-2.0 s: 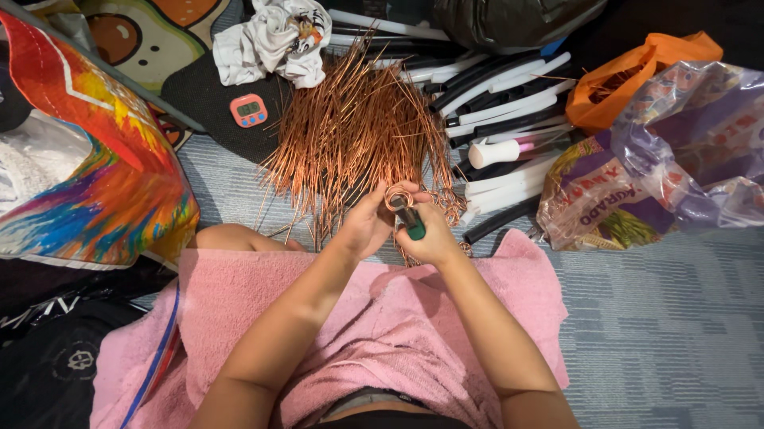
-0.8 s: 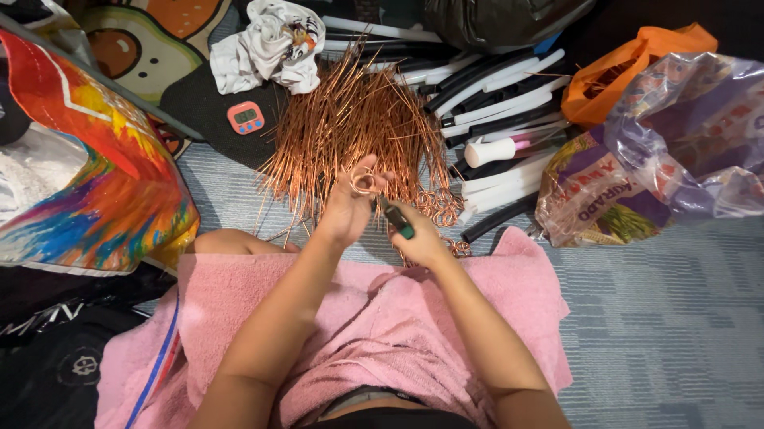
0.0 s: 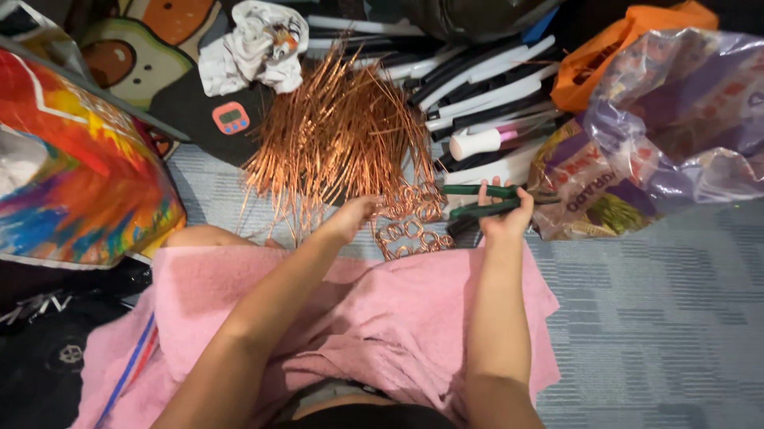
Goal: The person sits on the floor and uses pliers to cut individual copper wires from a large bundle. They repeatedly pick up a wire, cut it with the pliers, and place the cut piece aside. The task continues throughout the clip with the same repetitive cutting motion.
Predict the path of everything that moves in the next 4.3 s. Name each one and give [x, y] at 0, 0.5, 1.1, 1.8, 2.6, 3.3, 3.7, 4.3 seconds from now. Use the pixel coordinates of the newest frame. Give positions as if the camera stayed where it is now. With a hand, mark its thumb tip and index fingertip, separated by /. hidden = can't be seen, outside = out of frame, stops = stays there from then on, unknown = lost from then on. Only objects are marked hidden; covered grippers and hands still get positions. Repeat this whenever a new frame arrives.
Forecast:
green-handled pliers: [501, 199] [486, 196] [469, 212] [456, 205] [414, 208] [414, 207] [376, 236] [365, 252]
single copper wire: hidden hidden hidden [351, 133] [366, 183] [361, 182] [322, 196] [328, 195]
left hand: [378, 196]/[385, 200] [352, 202]/[351, 195] [302, 199]/[287, 183] [319, 162]/[321, 157] [343, 188]/[343, 183] [341, 188]/[340, 183] [295, 168]/[311, 169] [331, 175]/[333, 166]
right hand: [521, 189]/[509, 184] [506, 185]/[497, 184] [490, 199]/[483, 203] [456, 200]/[462, 186] [404, 213]/[412, 196] [398, 211]/[405, 213] [361, 253]/[363, 243] [356, 270]/[350, 257]

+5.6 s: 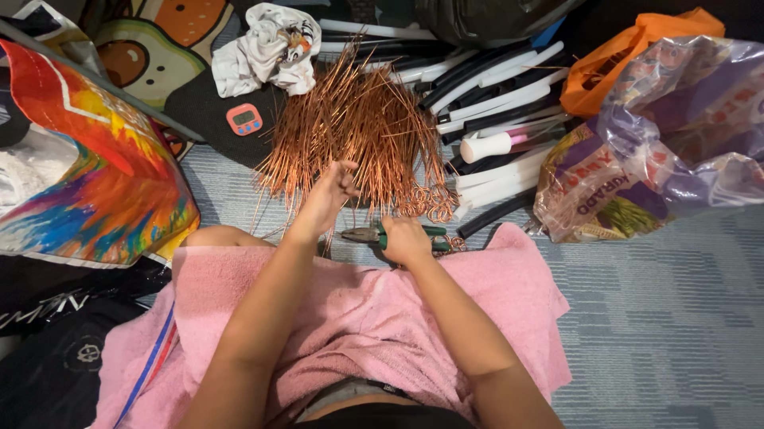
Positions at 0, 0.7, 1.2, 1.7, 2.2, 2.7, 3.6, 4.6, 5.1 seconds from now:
green-handled pliers: [384, 237] [383, 236] [387, 229] [384, 233] [383, 238] [377, 246] [438, 196] [399, 230] [377, 262]
single copper wire: [346, 185] [322, 162] [319, 151] [334, 153] [339, 160] [338, 173] [388, 204] [361, 199] [338, 214]
left hand: [332, 163]/[353, 167] [327, 169]/[335, 161] [320, 159]/[329, 151] [335, 162]/[345, 154] [339, 166]/[351, 159] [321, 148]/[351, 143] [371, 221]/[379, 194] [335, 173]/[339, 166] [346, 173]/[348, 168]
right hand: [384, 240]/[389, 231] [378, 245]/[380, 228] [390, 232]/[383, 220] [396, 245]/[381, 217] [386, 241]/[382, 226] [382, 248]/[383, 237] [431, 204]/[441, 197] [388, 244]/[387, 236] [380, 283]/[369, 274]

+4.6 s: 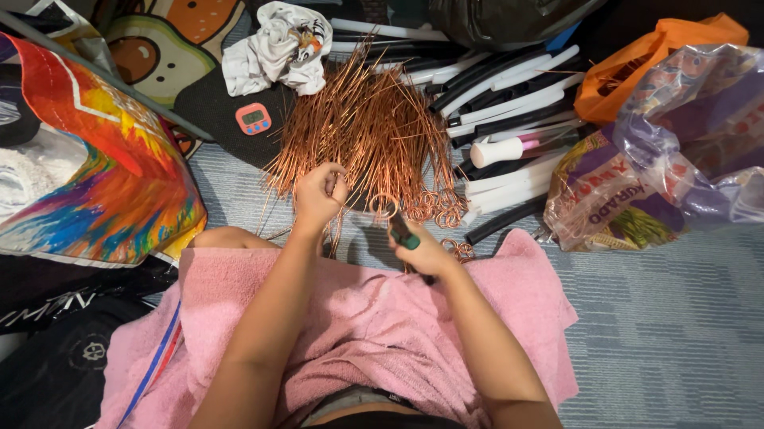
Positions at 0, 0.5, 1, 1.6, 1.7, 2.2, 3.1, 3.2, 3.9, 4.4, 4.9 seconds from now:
green-handled pliers: [406, 237] [383, 271] [421, 227] [405, 230] [405, 234] [405, 229] [401, 233] [398, 236] [403, 227] stops
single copper wire: [368, 205] [344, 221] [356, 195] [337, 194] [341, 196] [362, 193] [323, 190] [313, 182] [348, 193] [333, 193] [331, 190]
left hand: [341, 178]/[345, 171] [352, 178]/[354, 173] [348, 170]/[356, 158] [289, 153]/[332, 154] [302, 154]/[344, 162] [371, 186]/[379, 179] [300, 161]/[313, 153] [295, 160]/[308, 151] [322, 171]/[344, 179] [308, 173]/[328, 178] [303, 174]/[323, 178]
right hand: [394, 251]/[393, 243] [386, 293]/[375, 283] [419, 224]/[427, 221] [409, 235]/[413, 228] [411, 237]/[414, 229] [405, 234]/[407, 219] [405, 240]/[397, 224] [400, 241]/[394, 221] [397, 234]/[406, 221] [392, 238]/[400, 210] [391, 235]/[402, 207]

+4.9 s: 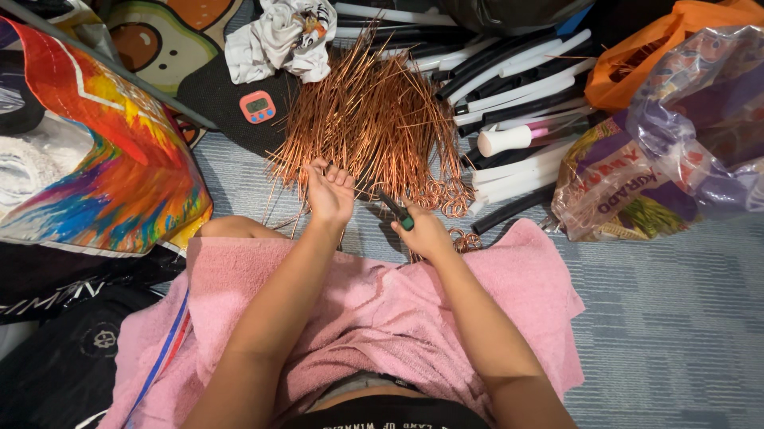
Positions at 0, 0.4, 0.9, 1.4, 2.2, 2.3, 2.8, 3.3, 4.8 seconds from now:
single copper wire: [332, 179] [327, 172] [328, 161] [338, 161] [339, 158] [340, 156] [337, 162] [333, 164] [376, 180]
left hand: [303, 163]/[323, 167] [331, 159]/[340, 163] [370, 175]/[360, 172] [376, 185]/[362, 175] [377, 187]/[364, 179] [376, 185]/[362, 179] [374, 184]/[363, 181] [376, 182]/[362, 185] [369, 171]/[368, 203]
right hand: [393, 224]/[404, 196] [393, 219]/[405, 207] [400, 219]/[410, 201] [415, 220]/[414, 188] [411, 220]/[411, 199] [411, 220]/[411, 198] [411, 224]/[407, 199] [404, 228]/[401, 210] [408, 213]/[412, 194]

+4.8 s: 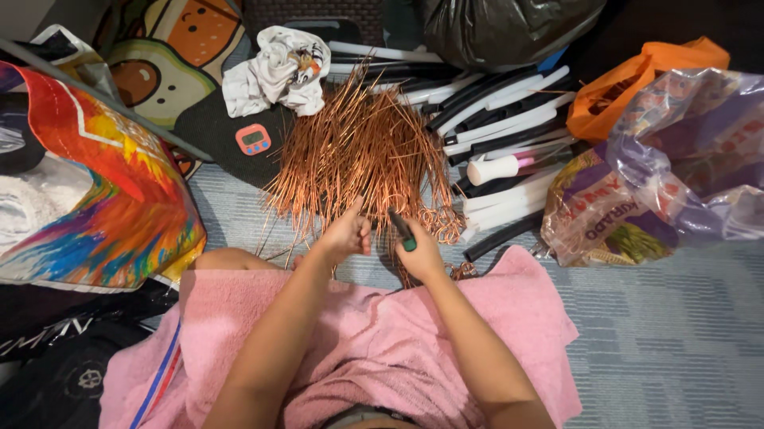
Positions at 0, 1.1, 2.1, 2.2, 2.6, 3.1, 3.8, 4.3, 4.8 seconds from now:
green-handled pliers: [406, 237] [361, 291] [399, 241] [399, 241] [403, 241] [407, 240] [380, 260] [377, 264] [388, 259]
single copper wire: [368, 209] [346, 231] [378, 198] [379, 198] [383, 203] [387, 207] [364, 214] stops
left hand: [361, 200]/[360, 231] [343, 189]/[345, 211] [383, 209]/[364, 224] [383, 210]/[364, 217] [380, 213]/[382, 192] [381, 211]/[386, 203] [340, 194]/[358, 198] [351, 193]/[362, 200] [361, 197]/[357, 197]
right hand: [400, 241]/[403, 222] [355, 295]/[345, 290] [383, 242]/[386, 232] [383, 243]/[387, 232] [385, 244]/[388, 229] [393, 239]/[397, 225] [373, 256]/[368, 252] [375, 259]/[361, 253] [375, 256]/[369, 237]

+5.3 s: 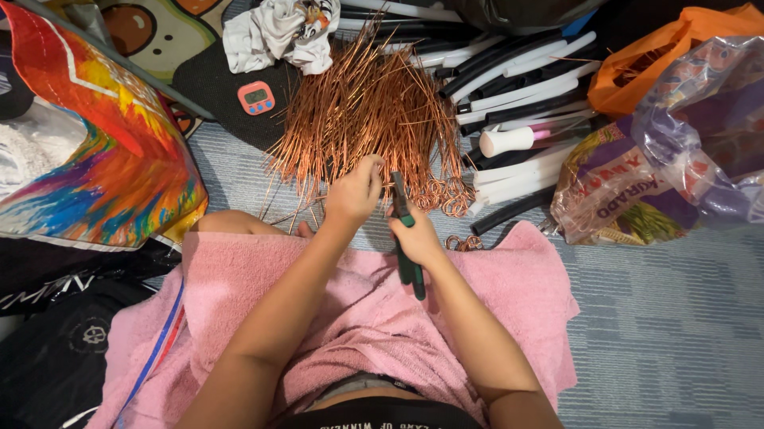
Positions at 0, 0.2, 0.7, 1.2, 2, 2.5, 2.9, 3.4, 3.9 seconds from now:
green-handled pliers: [406, 224] [408, 223] [388, 245] [393, 237] [409, 222] [391, 240] [393, 238] [395, 241] [384, 239]
left hand: [377, 170]/[378, 159] [372, 167]/[374, 163] [362, 164]/[380, 168] [371, 166]/[380, 168] [382, 173]/[387, 160] [343, 156]/[377, 163] [369, 163]/[391, 173] [365, 165]/[401, 170] [359, 160]/[396, 168]
right hand: [391, 223]/[390, 216] [393, 220]/[392, 215] [391, 231]/[380, 227] [390, 229]/[374, 214] [392, 222]/[394, 216] [390, 231]/[382, 224] [391, 231]/[384, 219] [400, 225]/[390, 218] [389, 232]/[372, 219]

